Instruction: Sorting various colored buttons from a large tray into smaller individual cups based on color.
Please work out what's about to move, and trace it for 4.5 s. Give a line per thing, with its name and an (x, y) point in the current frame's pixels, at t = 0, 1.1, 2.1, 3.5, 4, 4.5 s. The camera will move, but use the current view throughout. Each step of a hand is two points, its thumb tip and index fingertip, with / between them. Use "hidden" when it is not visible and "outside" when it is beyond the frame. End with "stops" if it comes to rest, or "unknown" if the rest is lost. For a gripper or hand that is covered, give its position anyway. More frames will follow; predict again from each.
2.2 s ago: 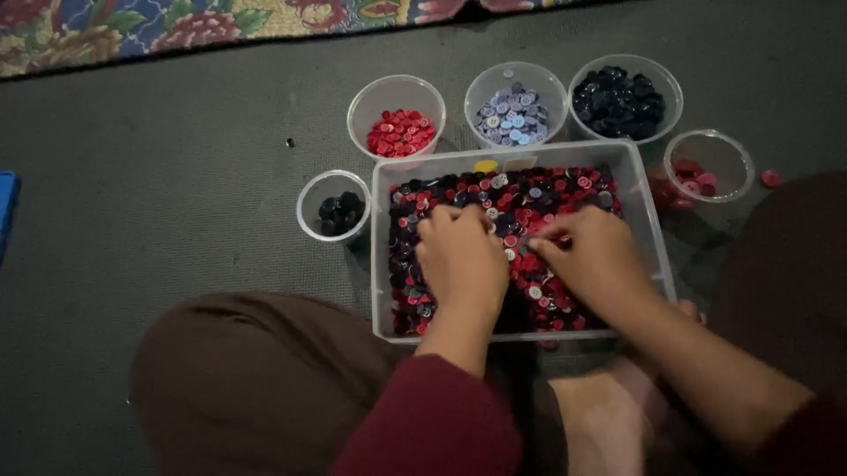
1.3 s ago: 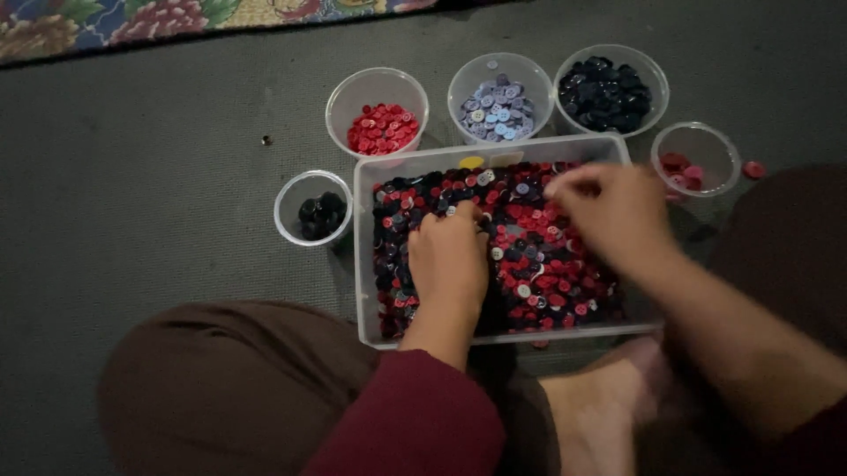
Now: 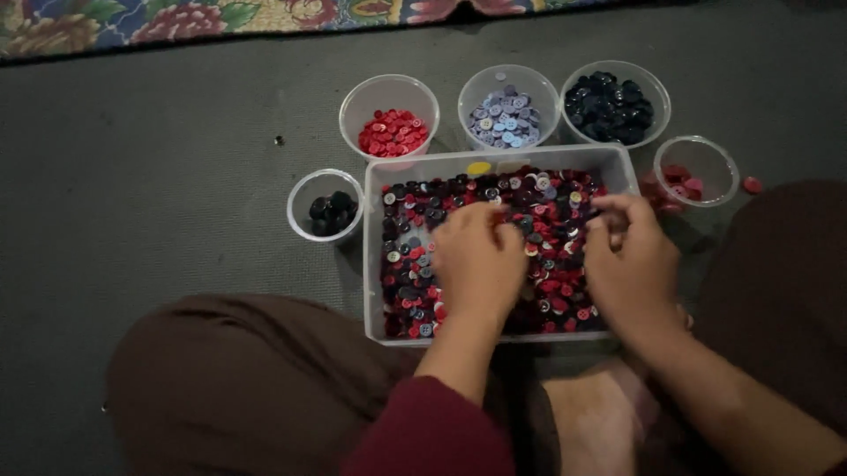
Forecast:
dark navy button: hidden (504, 222) (546, 139) hidden hidden hidden
lavender button: hidden hidden hidden (544, 200) (535, 176) hidden
left hand: (504, 231)/(506, 218) (508, 229)/(510, 227) (559, 142)/(561, 150) (491, 243)/(480, 225) (496, 249)/(487, 236) (481, 249)/(484, 236)
right hand: (603, 226)/(595, 206) (563, 243)/(560, 231) (564, 230)/(563, 226) (549, 205)/(556, 191) (534, 176)/(540, 175) (506, 238)/(509, 216)

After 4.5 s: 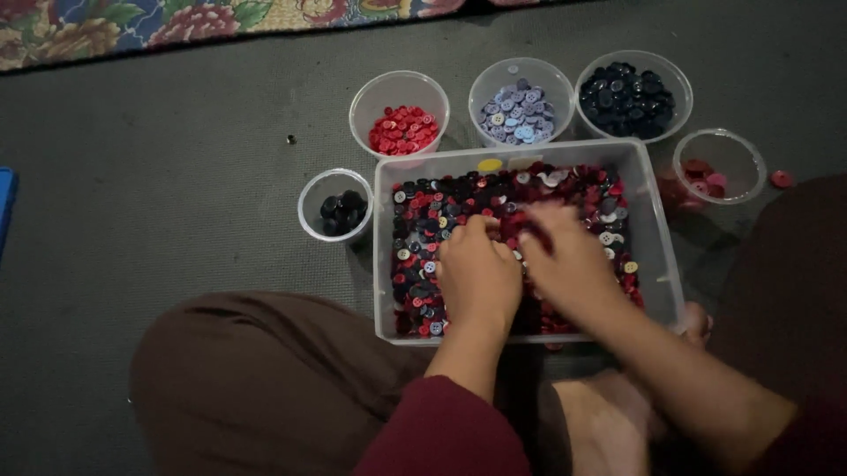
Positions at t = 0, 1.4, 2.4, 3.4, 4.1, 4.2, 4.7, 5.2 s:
left hand: (494, 247)/(498, 234) (539, 212)/(539, 206) (489, 246)/(450, 242) (531, 219)/(492, 193) (527, 223)/(518, 221) (534, 219)/(521, 208) (528, 224)/(523, 213) (534, 226)/(533, 219)
right hand: (521, 237)/(524, 213) (584, 228)/(577, 225) (569, 266)/(577, 249) (572, 234)/(590, 195) (560, 231)/(563, 217) (557, 231)/(560, 213) (567, 247)/(571, 227) (555, 233)/(550, 207)

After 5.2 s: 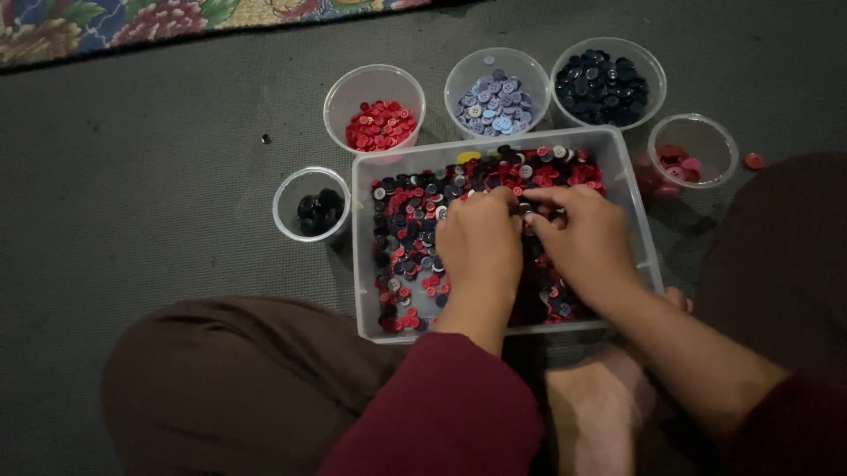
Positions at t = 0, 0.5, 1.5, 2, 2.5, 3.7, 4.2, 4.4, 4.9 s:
small red button: hidden hidden hidden hidden hidden (516, 205) (478, 203) (405, 120) hidden
lavender button: hidden hidden hidden hidden hidden hidden hidden (534, 230) (497, 131)
left hand: (513, 219)/(511, 212) (518, 187)/(515, 179) (491, 214)/(486, 211) (520, 243)/(507, 226) (460, 241)/(452, 221) (514, 210)/(511, 204) (482, 208)/(474, 204) (422, 116)/(402, 115) (448, 229)/(449, 232)
right hand: (533, 226)/(527, 199) (535, 190)/(531, 176) (541, 232)/(518, 223) (564, 211)/(561, 201) (560, 172)/(561, 152) (559, 232)/(554, 218) (539, 239)/(533, 225) (540, 248)/(536, 236) (503, 140)/(502, 140)

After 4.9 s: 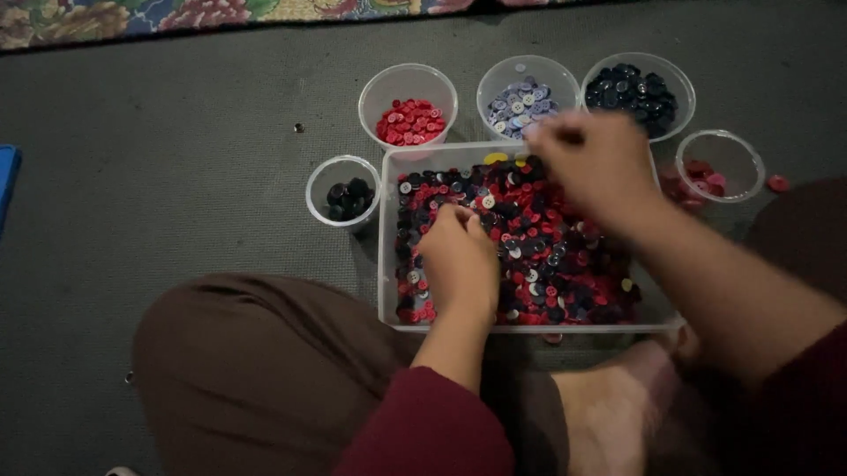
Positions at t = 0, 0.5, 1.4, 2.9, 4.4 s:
left hand: (475, 222)/(475, 226) (492, 215)/(481, 207) (440, 137)/(412, 122) (482, 218)/(483, 217) (548, 243)/(551, 238)
right hand: (536, 138)/(534, 138) (520, 235)/(523, 215) (545, 226)/(539, 212) (543, 251)/(545, 240) (553, 258)/(557, 247)

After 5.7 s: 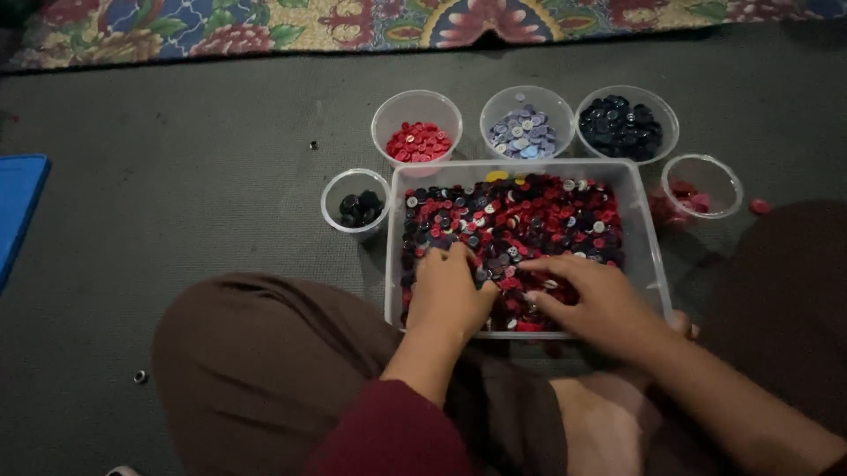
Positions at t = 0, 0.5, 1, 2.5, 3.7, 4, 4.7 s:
left hand: (487, 287)/(471, 269) (484, 267)/(476, 268) (478, 263)/(475, 264) (476, 271)/(476, 255) (508, 223)/(505, 218) (531, 220)/(525, 215) (505, 210)/(505, 212)
right hand: (533, 301)/(524, 268) (547, 268)/(547, 266) (549, 263)/(551, 270) (566, 243)/(563, 226) (560, 250)/(554, 228) (552, 239)/(551, 221) (563, 247)/(561, 234)

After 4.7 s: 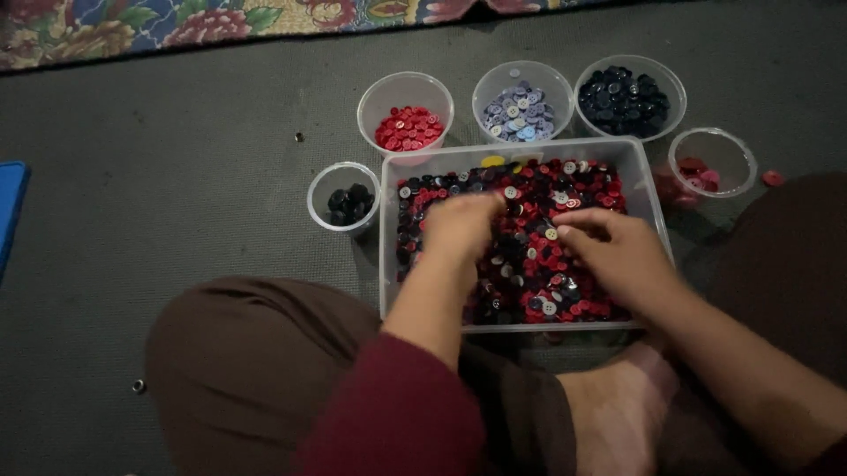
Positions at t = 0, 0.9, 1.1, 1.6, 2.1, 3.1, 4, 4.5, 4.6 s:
left hand: (497, 202)/(498, 203) (504, 234)/(499, 226) (533, 238)/(524, 226) (511, 240)/(506, 236) (424, 168)/(419, 171) (452, 224)/(452, 225) (424, 180)/(419, 176) (464, 226)/(456, 214) (461, 224)/(458, 214)
right hand: (560, 238)/(557, 224) (543, 225)/(543, 216) (537, 222)/(539, 216) (548, 228)/(544, 224) (514, 226)/(509, 223) (488, 233)/(486, 218) (452, 139)/(458, 124) (500, 231)/(496, 215) (499, 232)/(498, 218)

